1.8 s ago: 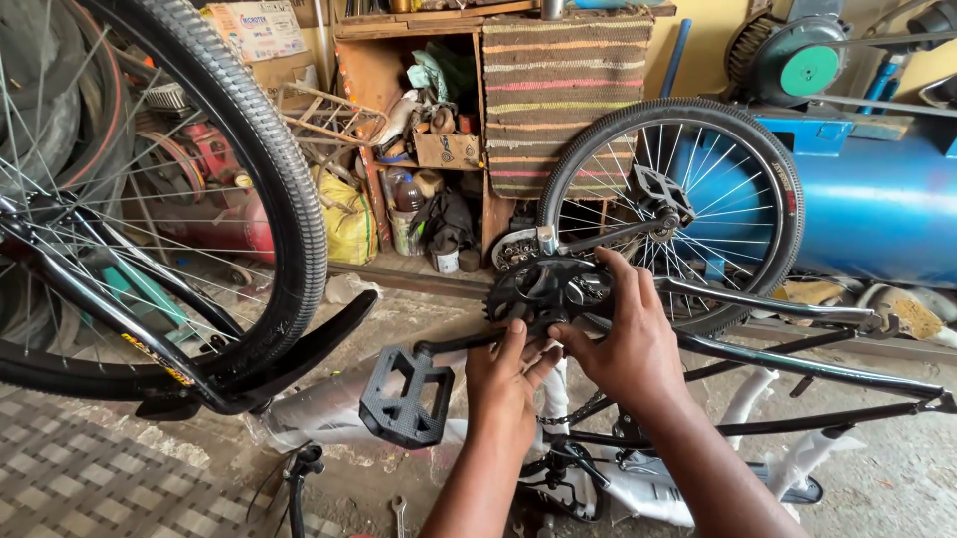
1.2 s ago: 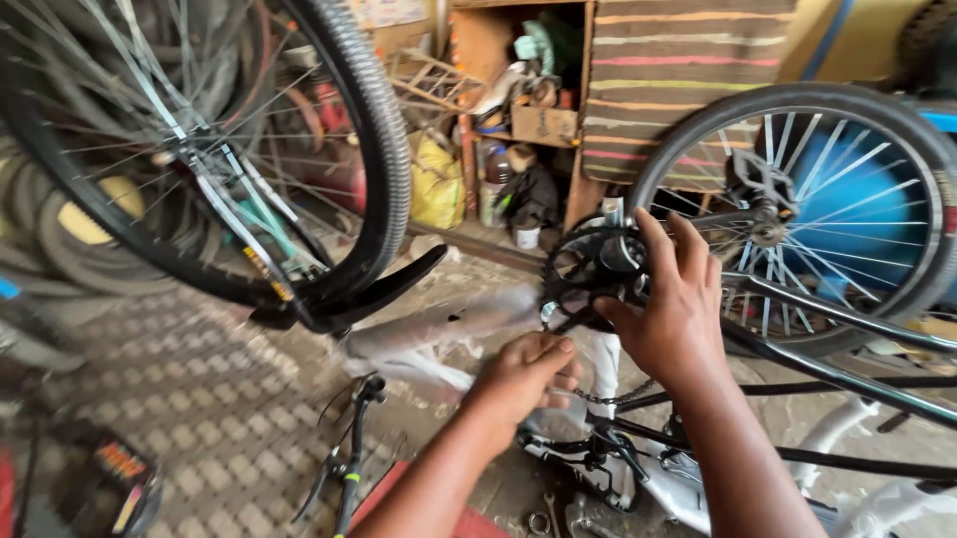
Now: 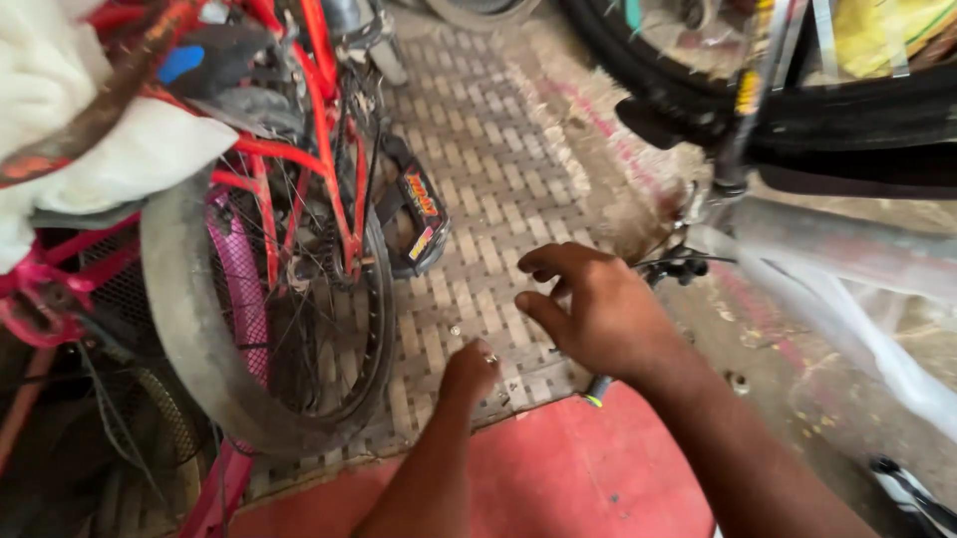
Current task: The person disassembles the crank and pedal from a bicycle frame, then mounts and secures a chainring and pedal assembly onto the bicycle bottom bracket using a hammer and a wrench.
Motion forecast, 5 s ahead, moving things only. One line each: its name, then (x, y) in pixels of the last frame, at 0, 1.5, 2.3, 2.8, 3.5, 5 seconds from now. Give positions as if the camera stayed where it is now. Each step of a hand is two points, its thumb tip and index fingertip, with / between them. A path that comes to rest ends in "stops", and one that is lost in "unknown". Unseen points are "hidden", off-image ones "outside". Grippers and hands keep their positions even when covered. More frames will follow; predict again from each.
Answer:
silver cotter pin: (490, 359) (587, 275) hidden hidden hidden hidden
left hand: (498, 359)/(487, 351) (579, 281)/(576, 278) unknown
right hand: (524, 301)/(526, 268) (671, 276)/(677, 244) unknown

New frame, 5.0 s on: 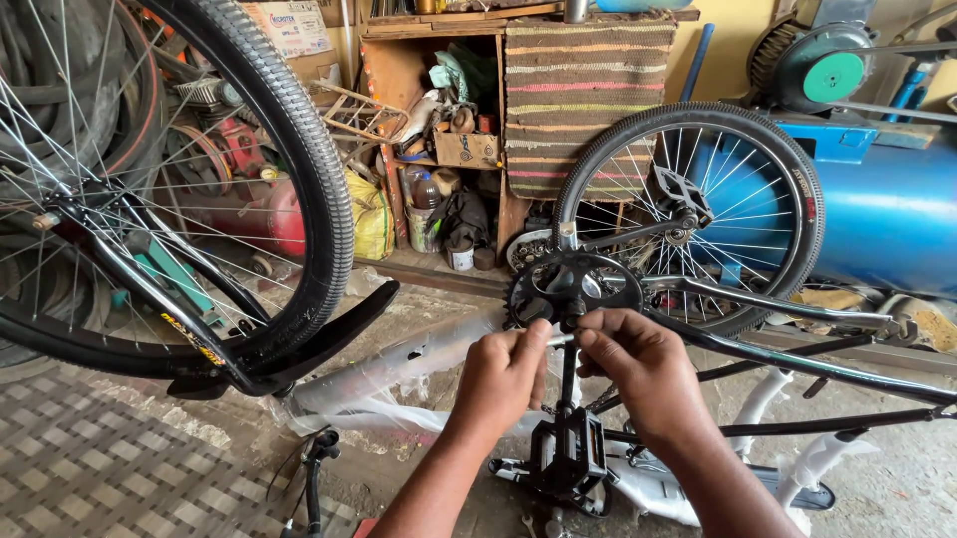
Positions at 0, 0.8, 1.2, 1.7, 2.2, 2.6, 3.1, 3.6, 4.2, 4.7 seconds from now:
black chainring with crank and pedal: (571, 311) (570, 316) (551, 309) stops
silver cotter pin: (562, 338) (654, 293) (631, 307) (572, 326) (565, 332) (561, 331) stops
left hand: (544, 323)/(539, 380) (570, 339)/(565, 350) (517, 310)/(504, 317) (509, 311)/(501, 322) (511, 313)/(508, 324) (514, 319)/(511, 330) (509, 312)/(508, 324) (504, 311)/(512, 325) stops
right hand: (587, 333)/(579, 325) (659, 301)/(652, 297) (631, 312)/(630, 314) (588, 325)/(582, 334) (579, 324)/(571, 332) (579, 324)/(573, 329) (578, 322)/(567, 328) (576, 328)/(565, 329) stops

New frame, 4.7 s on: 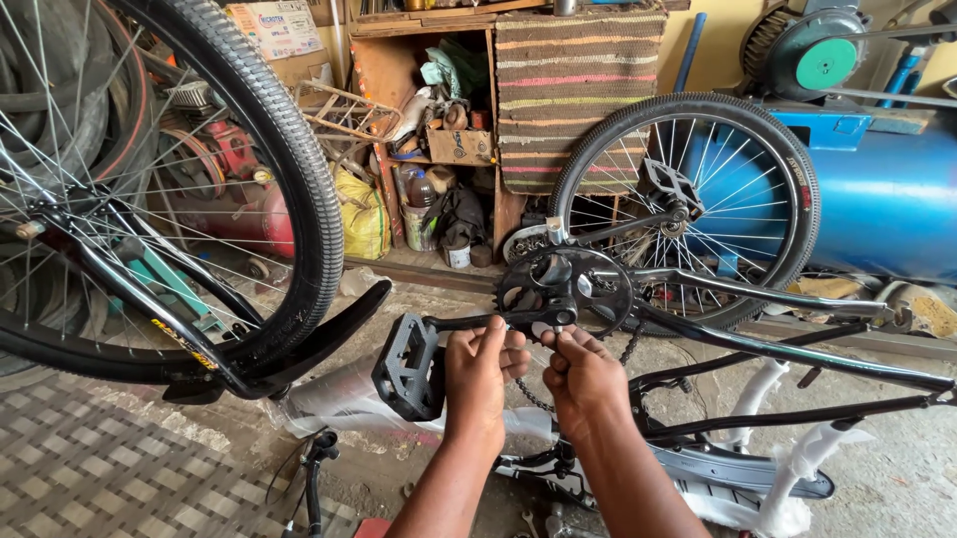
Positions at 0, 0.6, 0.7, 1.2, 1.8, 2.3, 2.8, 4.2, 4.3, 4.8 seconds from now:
black chainring with crank and pedal: (541, 314) (542, 311) (542, 310) (563, 311) (569, 305) (571, 305) (573, 308) (556, 311) (554, 311) (564, 320)
black crank arm with pedal: (653, 206) (653, 206) (653, 206) (588, 142) (565, 133) stops
silver cotter pin: (547, 333) (541, 332) (541, 331) (561, 322) (585, 311) stops
claw hammer: hidden hidden hidden hidden hidden hidden (627, 532) hidden hidden (713, 438)
left hand: (495, 318)/(505, 333) (499, 323)/(505, 331) (506, 322)/(502, 332) (563, 380)/(538, 367) (566, 326)/(571, 338) (571, 316)/(586, 329) (570, 339)/(554, 355) (561, 337)/(557, 330) (561, 342)/(554, 333) (553, 331)/(548, 322)
right hand: (566, 331)/(562, 327) (556, 336)/(556, 332) (555, 328)/(553, 332) (559, 323)/(574, 322) (591, 325)/(597, 312) (597, 331)/(597, 319) (619, 327)/(619, 340) outside (594, 529)/(596, 526) (719, 452)/(739, 436)

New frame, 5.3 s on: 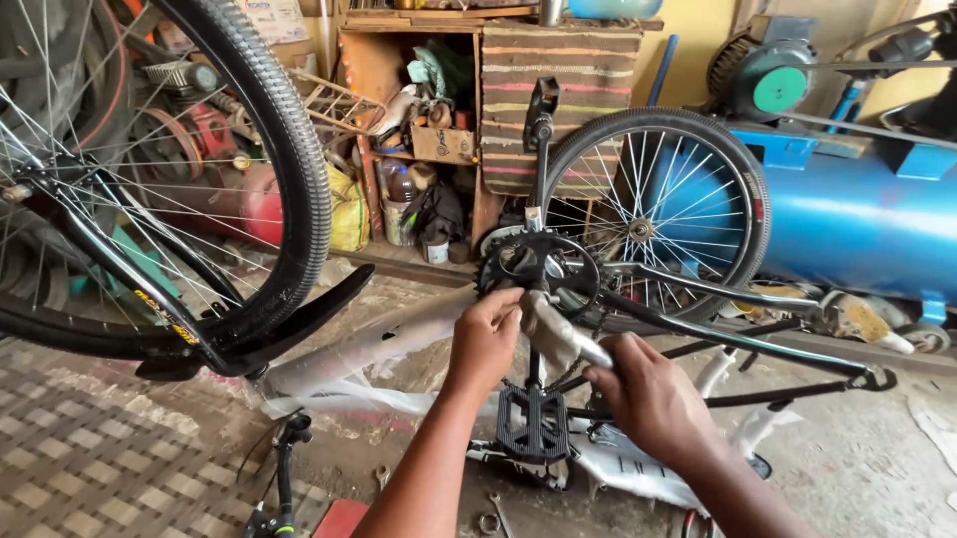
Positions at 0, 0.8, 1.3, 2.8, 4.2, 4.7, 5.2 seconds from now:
black chainring with crank and pedal: (537, 291) (551, 296) (551, 296) (548, 297) (555, 283) (553, 290) (546, 293)
black crank arm with pedal: (541, 134) (541, 134) (541, 134) (541, 134) (479, 174) (465, 188) (465, 188)
claw hammer: (595, 356) (638, 369) (652, 371) (776, 316) (782, 312) (629, 337) (636, 335)
left hand: (519, 311)/(521, 291) (551, 299)/(540, 289) (547, 301)/(541, 294) (537, 337)/(476, 348) (651, 361)/(621, 351) (508, 263)/(506, 248) (493, 264)/(491, 248)
right hand: (593, 368)/(609, 358) (645, 357)/(617, 371) (641, 354)/(623, 366) (783, 300)/(743, 303) (768, 295)/(732, 295) (609, 340)/(604, 356) (600, 364)/(600, 395)

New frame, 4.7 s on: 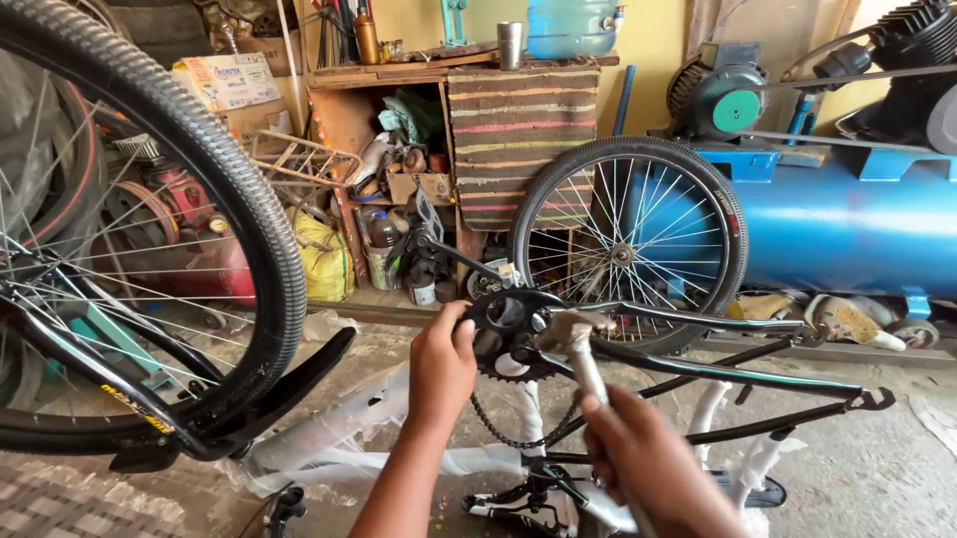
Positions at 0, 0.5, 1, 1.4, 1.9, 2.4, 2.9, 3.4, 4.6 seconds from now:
claw hammer: (595, 396) (600, 395) (606, 395) (580, 405) (552, 417) (676, 308) (600, 433) (615, 387) outside
left hand: (468, 321)/(465, 304) (452, 324)/(449, 306) (451, 324)/(445, 305) (458, 321)/(448, 304) (467, 322)/(460, 306) (451, 325)/(443, 307) (450, 327)/(439, 308) (461, 332)/(450, 307) (478, 419)/(459, 399)
right hand: (575, 400)/(573, 415) (570, 424)/(574, 457) (581, 388)/(588, 429) (713, 442)/(709, 424) (547, 434)/(562, 447) (657, 414)/(628, 372) (611, 507)/(619, 480) (591, 416)/(619, 459) outside

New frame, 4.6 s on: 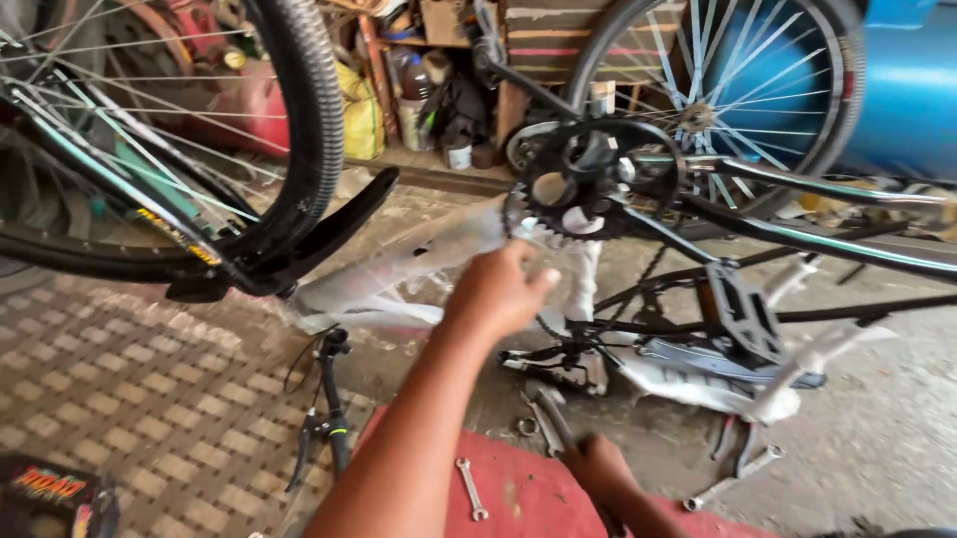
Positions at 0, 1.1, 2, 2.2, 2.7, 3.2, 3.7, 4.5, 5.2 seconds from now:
black crank arm with pedal: (496, 63) (519, 37) (711, 128) (702, 131) stops
claw hammer: (568, 445) hidden (644, 430) stops
small metal washer: hidden hidden hidden hidden (572, 256) (563, 260) (597, 246) (601, 194) hidden
small metal nut: hidden hidden hidden hidden (559, 270) hidden hidden hidden (595, 192)
left hand: (554, 277)/(529, 257) (703, 370)/(729, 357) (466, 273)/(424, 263) (520, 294)/(569, 310) (505, 244)/(549, 247) (519, 227)/(553, 233) (544, 231)/(529, 209) (604, 235)/(596, 228) (594, 198)/(595, 178)
right hand: (565, 450)/(579, 455) (640, 452)/(635, 452) (632, 306)/(622, 294) (579, 311)/(571, 298) (580, 270)/(576, 251) (572, 271)/(576, 256) (587, 251)/(587, 242) (613, 197)/(610, 180) (611, 194)/(608, 183)

